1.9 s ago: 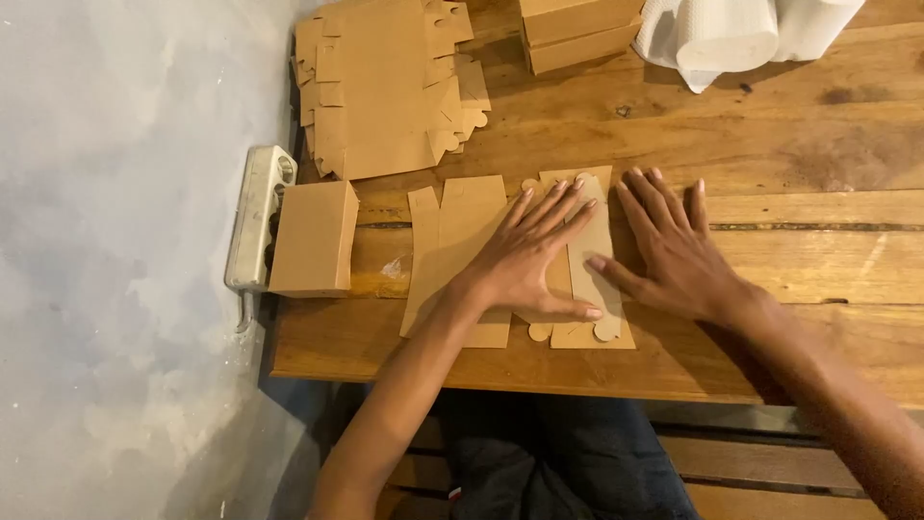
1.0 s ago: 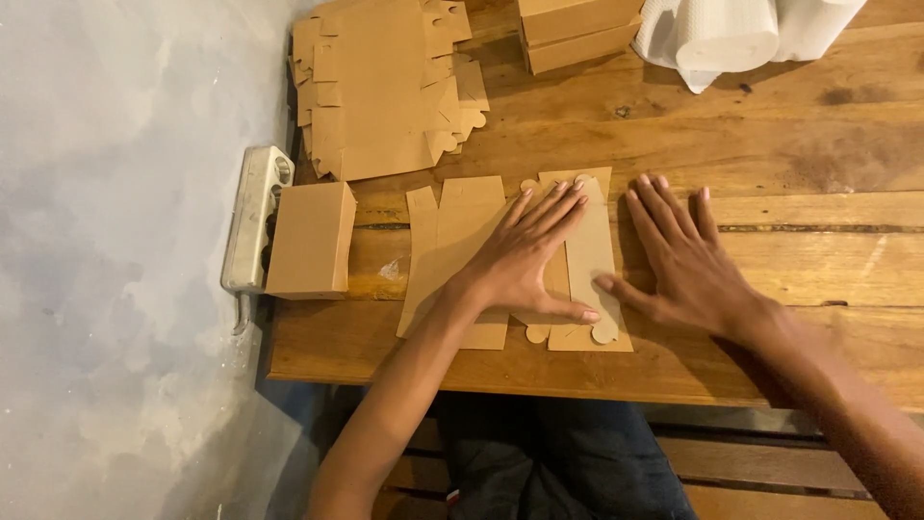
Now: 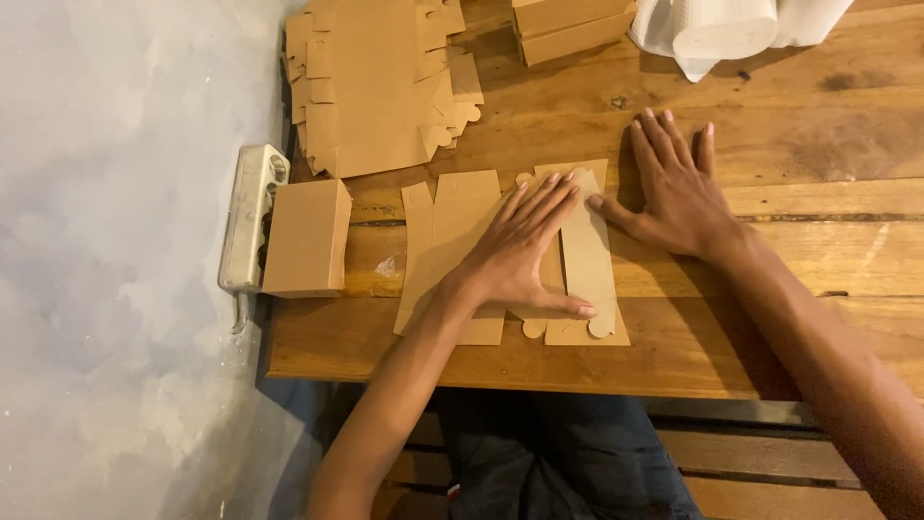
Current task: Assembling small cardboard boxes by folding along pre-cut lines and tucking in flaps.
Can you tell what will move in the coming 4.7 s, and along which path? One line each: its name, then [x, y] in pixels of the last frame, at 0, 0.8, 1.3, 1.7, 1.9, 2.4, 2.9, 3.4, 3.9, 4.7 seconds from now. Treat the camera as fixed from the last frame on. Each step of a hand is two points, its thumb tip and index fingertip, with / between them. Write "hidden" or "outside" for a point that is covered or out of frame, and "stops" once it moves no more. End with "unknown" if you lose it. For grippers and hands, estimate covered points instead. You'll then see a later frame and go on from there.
left hand: [595, 325]/[578, 195] [596, 330]/[581, 198] [598, 330]/[582, 194] [594, 328]/[580, 197] [595, 331]/[580, 196] [598, 329]/[582, 197] [598, 328]/[582, 195] [602, 319]/[582, 194] [603, 307]/[583, 195] [532, 194]/[539, 163]
right hand: [590, 205]/[630, 122] [587, 299]/[620, 198] [585, 204]/[625, 126] [586, 267]/[620, 174] [586, 303]/[619, 202] [593, 219]/[626, 137] [588, 256]/[622, 160] [598, 290]/[623, 185] [591, 203]/[628, 128] [624, 283]/[568, 244]

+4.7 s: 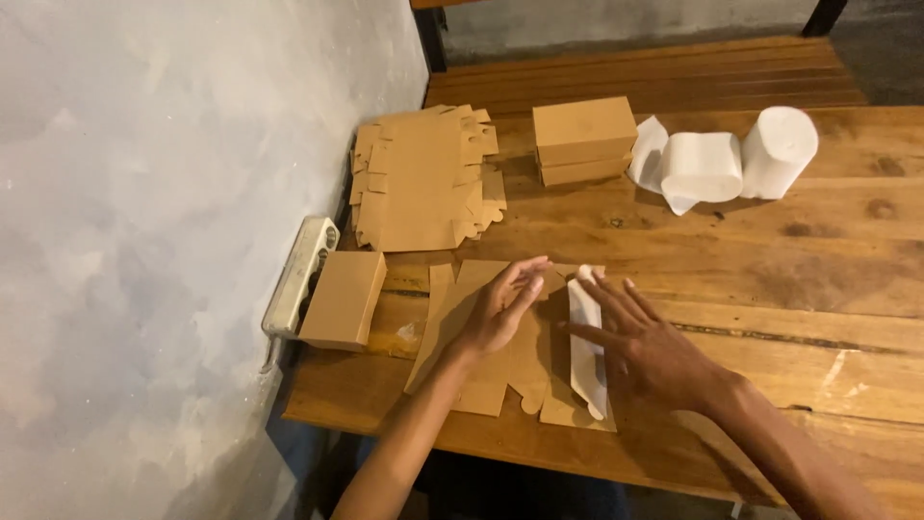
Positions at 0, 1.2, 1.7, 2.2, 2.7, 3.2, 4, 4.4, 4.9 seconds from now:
flat die-cut cardboard box blank: [515, 338] [554, 311] [561, 309] [567, 311] [584, 315] stops
left hand: [541, 284]/[549, 260] [365, 250]/[408, 224] [586, 378]/[589, 317] [595, 394]/[596, 337] [627, 398]/[614, 348] [626, 435]/[616, 418] [615, 442]/[607, 405] stops
right hand: [616, 372]/[568, 330] [625, 370]/[658, 345] [634, 394]/[654, 366] [623, 406]/[627, 397] [629, 431]/[630, 410] [622, 417]/[651, 345] [631, 432]/[658, 353] [623, 407]/[671, 335] [627, 402]/[669, 318]

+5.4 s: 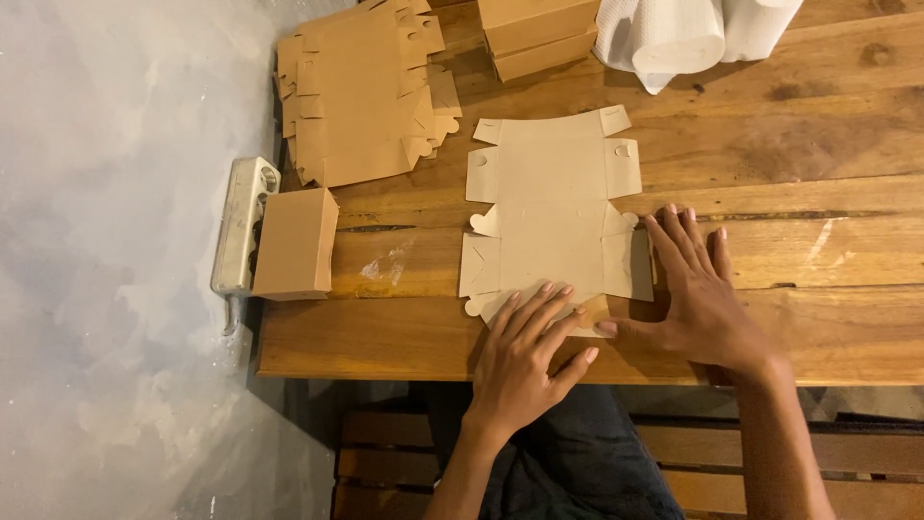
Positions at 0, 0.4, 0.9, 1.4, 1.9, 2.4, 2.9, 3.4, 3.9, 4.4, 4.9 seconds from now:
flat die-cut cardboard box blank: [552, 221] [551, 221] [550, 221] [548, 223] [547, 222] [547, 216] [578, 213] stops
left hand: [591, 349]/[585, 315] [591, 349]/[583, 315] [591, 350]/[583, 314] [492, 326]/[452, 298] [499, 345]/[485, 313] [512, 343]/[513, 327] [535, 292]/[527, 284] [546, 329]/[556, 259] [544, 292]/[554, 260] [547, 336]/[559, 264] [545, 296]/[557, 266]
right hand: [605, 329]/[646, 213] [599, 289]/[657, 213] [605, 334]/[648, 212] [597, 308]/[651, 211] [606, 313]/[639, 216] [598, 341]/[533, 307] [600, 333]/[554, 313] stops

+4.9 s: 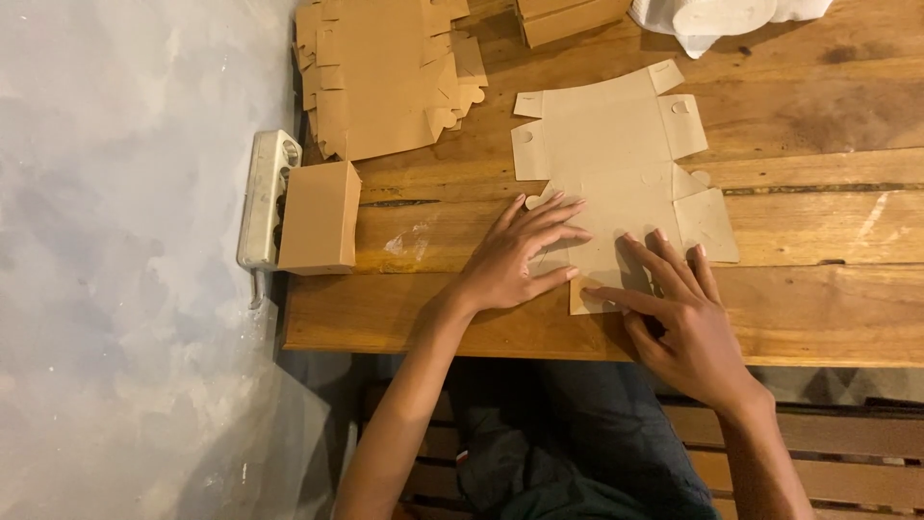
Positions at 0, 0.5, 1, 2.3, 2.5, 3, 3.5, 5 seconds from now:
left hand: [579, 273]/[590, 242] [581, 316]/[593, 241] [580, 276]/[592, 243] [579, 273]/[589, 244] [584, 297]/[592, 243] [587, 299]/[598, 244] [563, 296]/[575, 284] [704, 318]/[672, 236]
right hand: [636, 312]/[590, 292] [632, 312]/[590, 290] [630, 312]/[591, 290] [630, 309]/[592, 292] [629, 310]/[591, 288] [646, 297]/[618, 267] [736, 284]/[719, 260] [689, 268]/[721, 183]

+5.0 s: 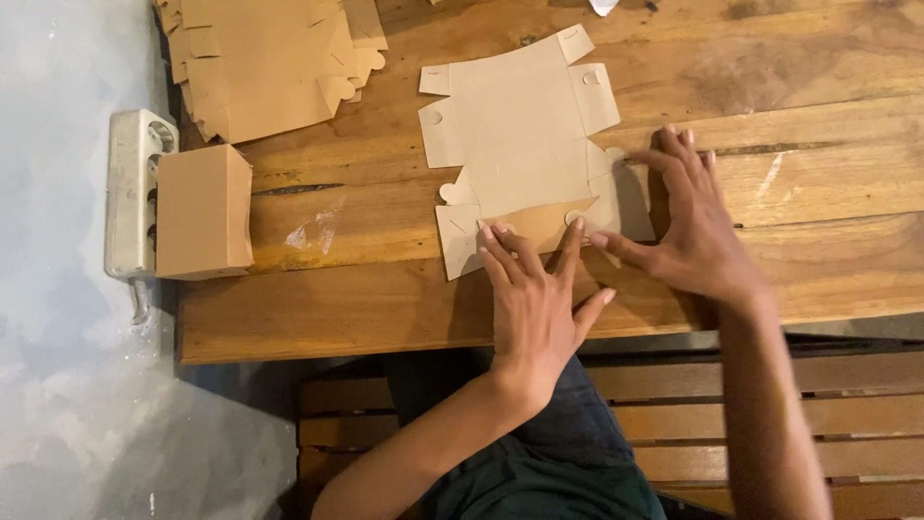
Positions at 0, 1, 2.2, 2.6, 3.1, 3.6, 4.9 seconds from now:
left hand: [615, 295]/[581, 214] [614, 293]/[574, 213] [615, 293]/[575, 214] [616, 292]/[577, 212] [615, 292]/[576, 214] [615, 292]/[578, 213] [479, 266]/[481, 221]
right hand: [597, 247]/[625, 155] [596, 234]/[647, 103] [600, 239]/[646, 104] [597, 232]/[649, 106] [600, 204]/[650, 107] [600, 241]/[649, 106] [549, 224]/[499, 223]

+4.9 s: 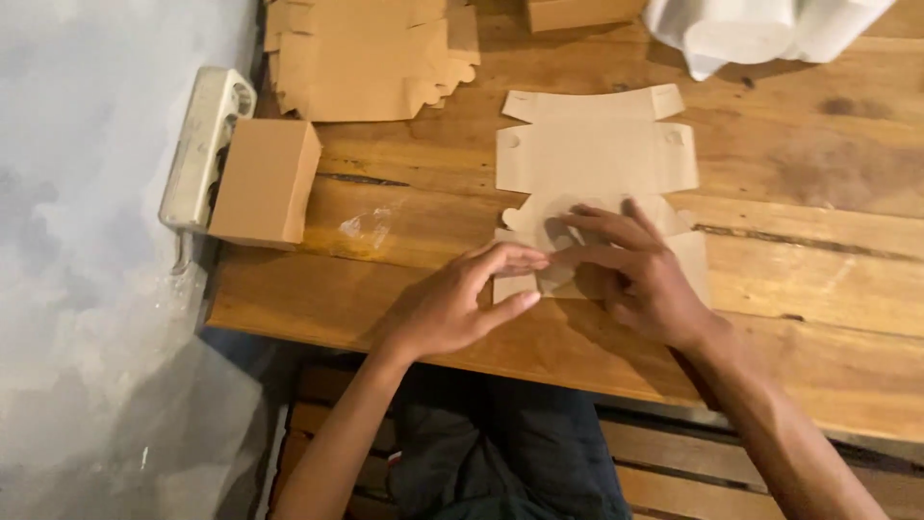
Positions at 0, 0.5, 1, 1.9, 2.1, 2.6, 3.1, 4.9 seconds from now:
left hand: [538, 302]/[544, 257] [546, 287]/[542, 232] [535, 264]/[534, 220] [540, 280]/[538, 221] [536, 261]/[531, 220] [545, 287]/[539, 222] [554, 278]/[533, 236] [528, 431]/[562, 343]
right hand: [603, 272]/[555, 260] [606, 271]/[564, 273] [606, 272]/[563, 279] [599, 270]/[565, 277] [607, 270]/[564, 278] [605, 270]/[565, 277] [629, 293]/[640, 215] [539, 430]/[534, 367]

